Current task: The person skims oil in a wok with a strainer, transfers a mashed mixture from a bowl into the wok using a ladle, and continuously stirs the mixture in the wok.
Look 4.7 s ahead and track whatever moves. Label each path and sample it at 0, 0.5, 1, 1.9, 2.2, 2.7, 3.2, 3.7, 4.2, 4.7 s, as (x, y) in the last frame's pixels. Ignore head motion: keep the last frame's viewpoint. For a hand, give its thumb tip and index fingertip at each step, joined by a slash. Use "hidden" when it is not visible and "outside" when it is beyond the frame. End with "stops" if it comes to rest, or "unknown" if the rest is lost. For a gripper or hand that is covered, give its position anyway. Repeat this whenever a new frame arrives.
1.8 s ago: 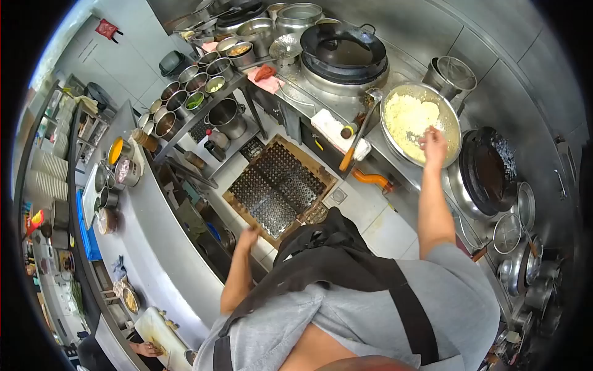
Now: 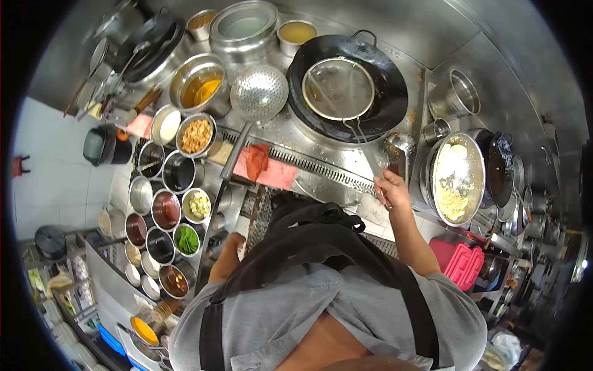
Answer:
fine mesh strainer: (338, 90) (380, 58) (336, 52) (359, 65) (357, 34) (392, 81) (337, 77) (378, 43) (357, 68) (325, 49)
left hand: (249, 247)/(250, 246) (249, 218)/(251, 216) (239, 235)/(238, 235) (241, 227)/(241, 230) (240, 220)/(242, 221) (239, 237)/(240, 240) (246, 217)/(249, 219) (250, 235)/(252, 237) (255, 235)/(257, 239) (258, 235)/(259, 237)
right hand: (376, 179)/(373, 173) (392, 136)/(396, 127) (361, 138)/(359, 128) (364, 130)/(364, 135) (367, 98)/(367, 100) (402, 164)/(406, 155) (365, 164)/(362, 155) (398, 129)/(400, 120) (381, 144)/(379, 135) (373, 136)/(369, 126)

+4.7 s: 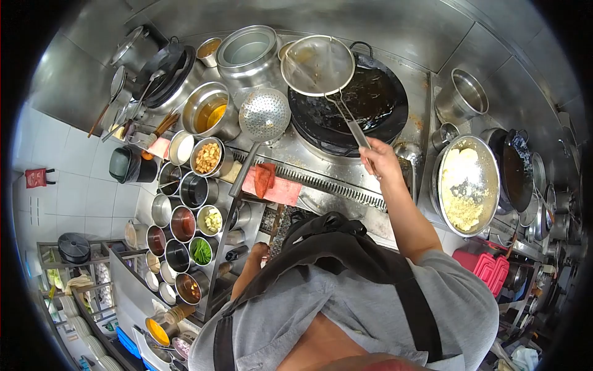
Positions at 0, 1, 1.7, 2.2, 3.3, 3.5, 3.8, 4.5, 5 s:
fine mesh strainer: (318, 67) (472, 83) stops
steel ladle with wooden handle: (413, 172) (413, 172) (423, 191) (434, 182) (177, 122) (173, 121) (160, 127) (212, 96) (393, 102)
left hand: (269, 249)/(271, 251) (274, 252)/(271, 250) (286, 236)/(287, 236) (287, 244)/(288, 245) (262, 280)/(263, 278) (263, 275)/(265, 273) (261, 262)/(262, 264) (266, 256)/(267, 257) (284, 260)/(285, 263)
right hand: (362, 149)/(359, 139) (474, 132)/(472, 132) (417, 247)/(424, 237) (416, 233)/(419, 229) (236, 121)/(232, 107) (232, 119)/(232, 106) (215, 118)/(223, 115) (341, 133)/(339, 122) (430, 166)/(432, 138)

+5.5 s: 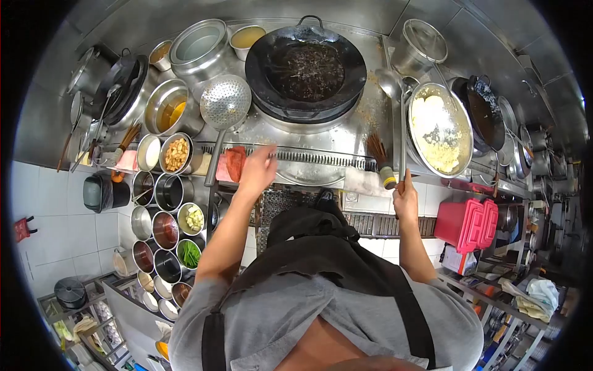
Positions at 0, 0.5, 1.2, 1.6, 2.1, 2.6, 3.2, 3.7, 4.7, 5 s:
fine mesh strainer: (425, 42) (425, 42) (426, 41) (360, 34) (297, 75) (348, 13) (309, 54) (366, 9) (420, 42) (434, 53)
steel ladle with wooden handle: (402, 130) (389, 151) (394, 147) (394, 147) (394, 147) (394, 147) (394, 147) (394, 147) (394, 147) (403, 153)
left hand: (276, 159)/(276, 149) (299, 140)/(298, 114) (276, 237)/(275, 240) (272, 270)/(270, 274) (266, 242)/(267, 247) (261, 252)/(261, 254) (265, 254)/(263, 255) (262, 253)/(259, 253) (271, 222)/(269, 225) (266, 209)/(269, 211)
right hand: (399, 191)/(408, 170) (399, 199)/(402, 184) (432, 86)/(434, 88) (400, 114)/(400, 102) (350, 141)/(345, 136) (388, 96)/(386, 82) (345, 109)/(343, 107) (390, 77)/(389, 67) (440, 180)/(438, 180) (402, 196)/(407, 183)

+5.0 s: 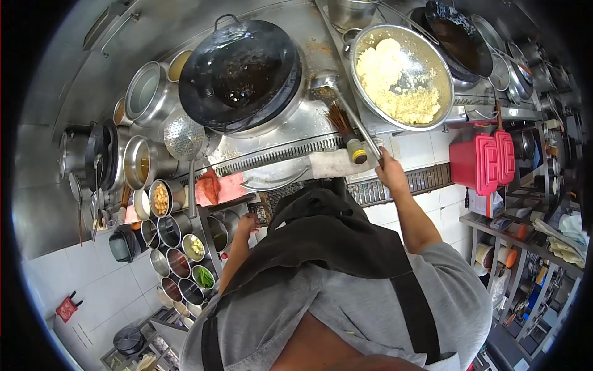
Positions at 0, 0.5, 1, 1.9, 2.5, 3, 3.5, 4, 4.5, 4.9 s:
steel ladle with wooden handle: (357, 122) (334, 123) (280, 158) (259, 163) (273, 164) (261, 171) (188, 134) (154, 96) (124, 124) (121, 122)
bamboo wok brush: (348, 135) (348, 135) (345, 134) (341, 113) (362, 126) (348, 128) (349, 132) (352, 136) stops
left hand: (254, 217)/(258, 218) (257, 212)/(258, 210) (276, 182)/(272, 182) (231, 186)/(230, 180) (262, 197)/(262, 199) (259, 204)/(254, 205) (192, 190)/(195, 176) (148, 116)/(148, 116) (125, 132)/(126, 135) (113, 129)/(114, 132)
right hand: (378, 167)/(380, 150) (348, 171)/(356, 151) (348, 155)/(353, 143) (351, 137)/(353, 120) (369, 148)/(373, 131) (360, 145)/(358, 130) (354, 151)/(359, 137) (368, 174)/(378, 169) (363, 204)/(371, 203) (350, 188)/(359, 182)

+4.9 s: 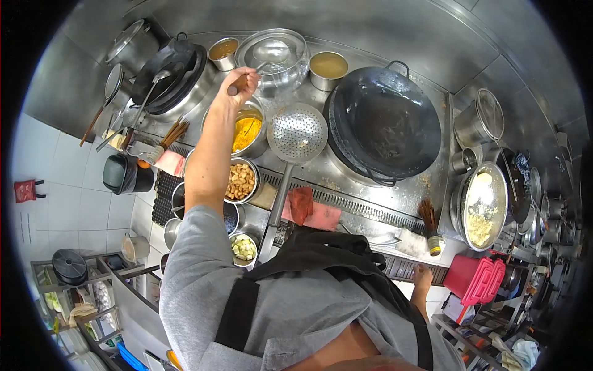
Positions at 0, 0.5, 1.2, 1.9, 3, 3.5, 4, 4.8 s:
steel ladle with wooden handle: (258, 69) (258, 58) (309, 39) (280, 46) (374, 23) (435, 57) (319, 65) (271, 101)
bamboo wok brush: (430, 227) (430, 227) (430, 227) (430, 227) (430, 227) (432, 230) (442, 191) (404, 208)
left hand: (252, 70)/(250, 74) (258, 73)/(256, 78) (304, 32)/(304, 35) (283, 57)/(280, 62) (372, 10)/(368, 23) (427, 61)/(423, 62) (303, 95)/(301, 82) (253, 139)/(249, 118)
right hand: (414, 267)/(419, 265) (405, 291)/(408, 290) (406, 298)/(408, 298) (399, 301)/(402, 301) (402, 299)/(402, 299) (446, 254)/(453, 249) (447, 206)/(451, 200) (406, 217)/(407, 214)

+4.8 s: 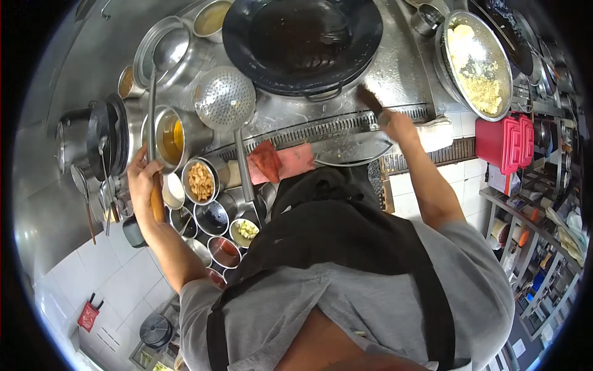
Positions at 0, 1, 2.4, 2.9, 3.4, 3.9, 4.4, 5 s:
fine mesh strainer: outside outside (307, 22) outside (342, 16) outside outside outside
steel ladle with wooden handle: (151, 116) outside (244, 193) (243, 196) (254, 197) (248, 192) (260, 195) (377, 69)
bamboo wok brush: (376, 107) (420, 104) (422, 111) stops
left hand: (158, 162)/(150, 144) (273, 12)/(255, 2) (276, 229)/(262, 209) (271, 229)/(258, 210) (279, 228)/(267, 210) (275, 228)/(263, 210) (282, 230)/(276, 221) (395, 147)/(376, 104)
right hand: (382, 117)/(383, 112) (448, 118)/(449, 106) (398, 98)/(397, 95) (416, 89)/(409, 76) (428, 88)/(426, 89) (377, 57)/(375, 56) (433, 29)/(430, 21) (501, 46)/(504, 44)

